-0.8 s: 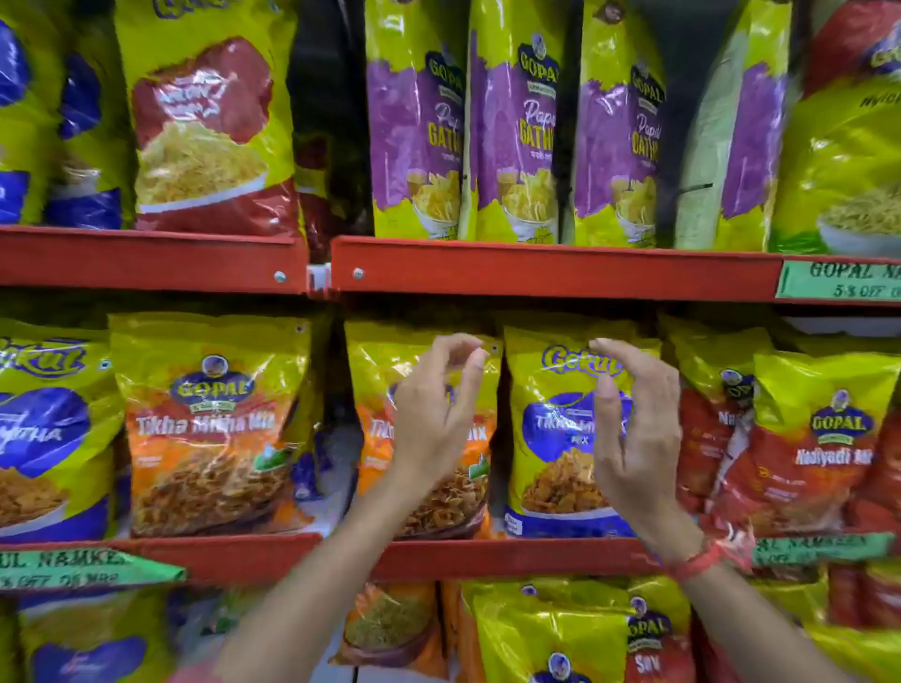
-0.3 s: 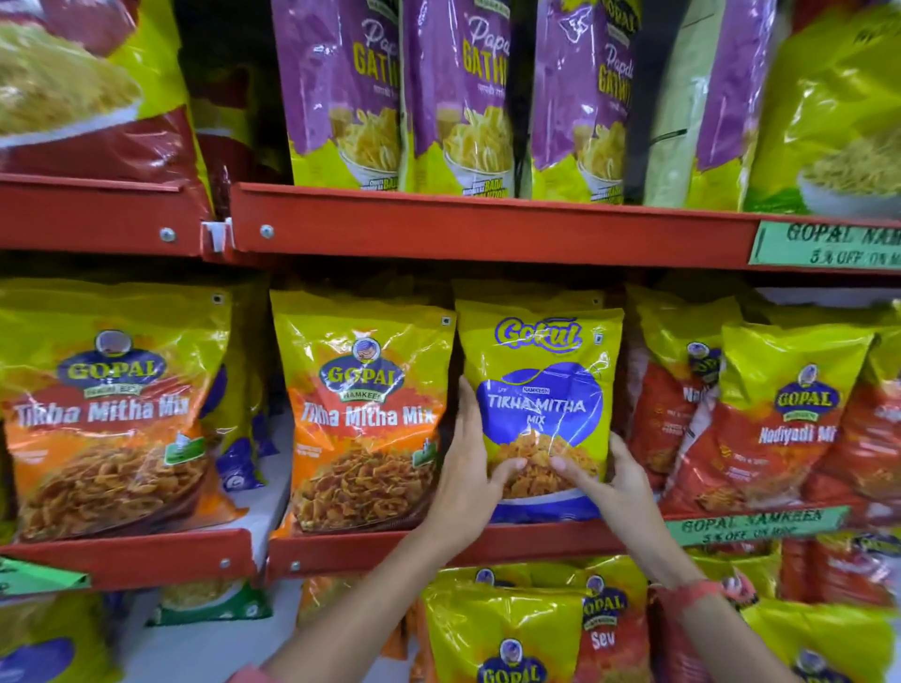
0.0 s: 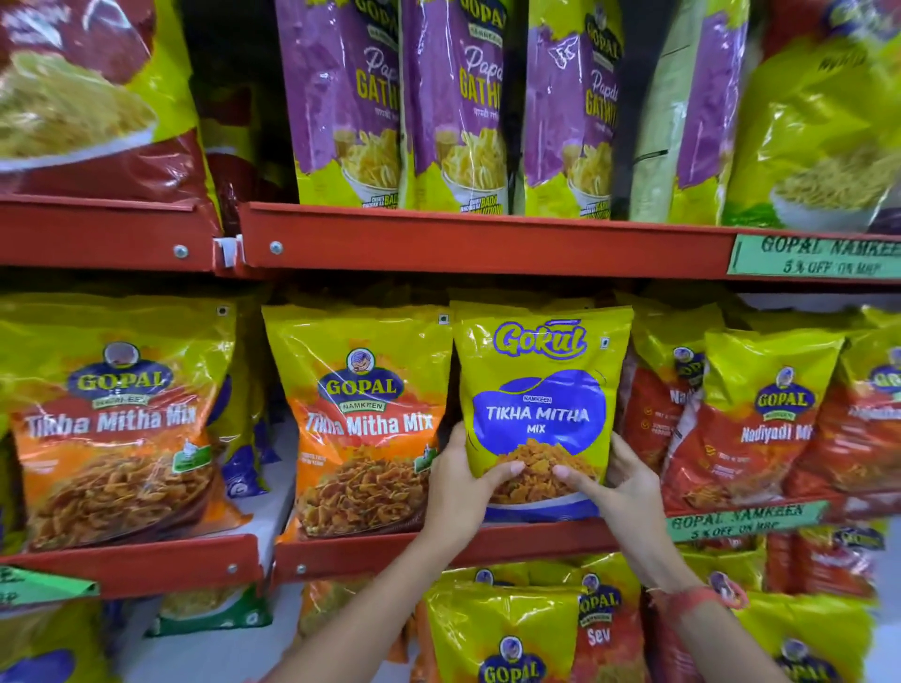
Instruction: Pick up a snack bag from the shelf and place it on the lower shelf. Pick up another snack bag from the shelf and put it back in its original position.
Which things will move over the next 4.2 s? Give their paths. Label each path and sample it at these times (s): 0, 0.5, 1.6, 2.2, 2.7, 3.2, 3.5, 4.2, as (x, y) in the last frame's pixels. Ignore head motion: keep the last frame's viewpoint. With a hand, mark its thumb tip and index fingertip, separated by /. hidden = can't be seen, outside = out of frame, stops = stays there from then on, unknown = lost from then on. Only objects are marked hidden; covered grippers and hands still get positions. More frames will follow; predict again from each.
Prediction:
yellow and blue Gokul Tikha Mitha Mix bag: (539, 410) (539, 430) outside outside outside outside outside hidden
yellow and orange Gopal Tikha Mitha Mix bag: (120, 418) (120, 418) (120, 418) (120, 418) (129, 419) (174, 427) (361, 422) (558, 410)
left hand: (522, 463)/(488, 421) (495, 505)/(475, 446) outside (62, 520)/(70, 490) (81, 526)/(55, 469) (65, 575)/(68, 481) (277, 560)/(272, 480) (534, 478)/(509, 445)
right hand: (557, 476)/(573, 430) (564, 523)/(585, 455) outside (206, 515)/(232, 468) (153, 517)/(190, 461) (196, 559)/(251, 477) (405, 559)/(418, 481) (599, 489)/(608, 443)

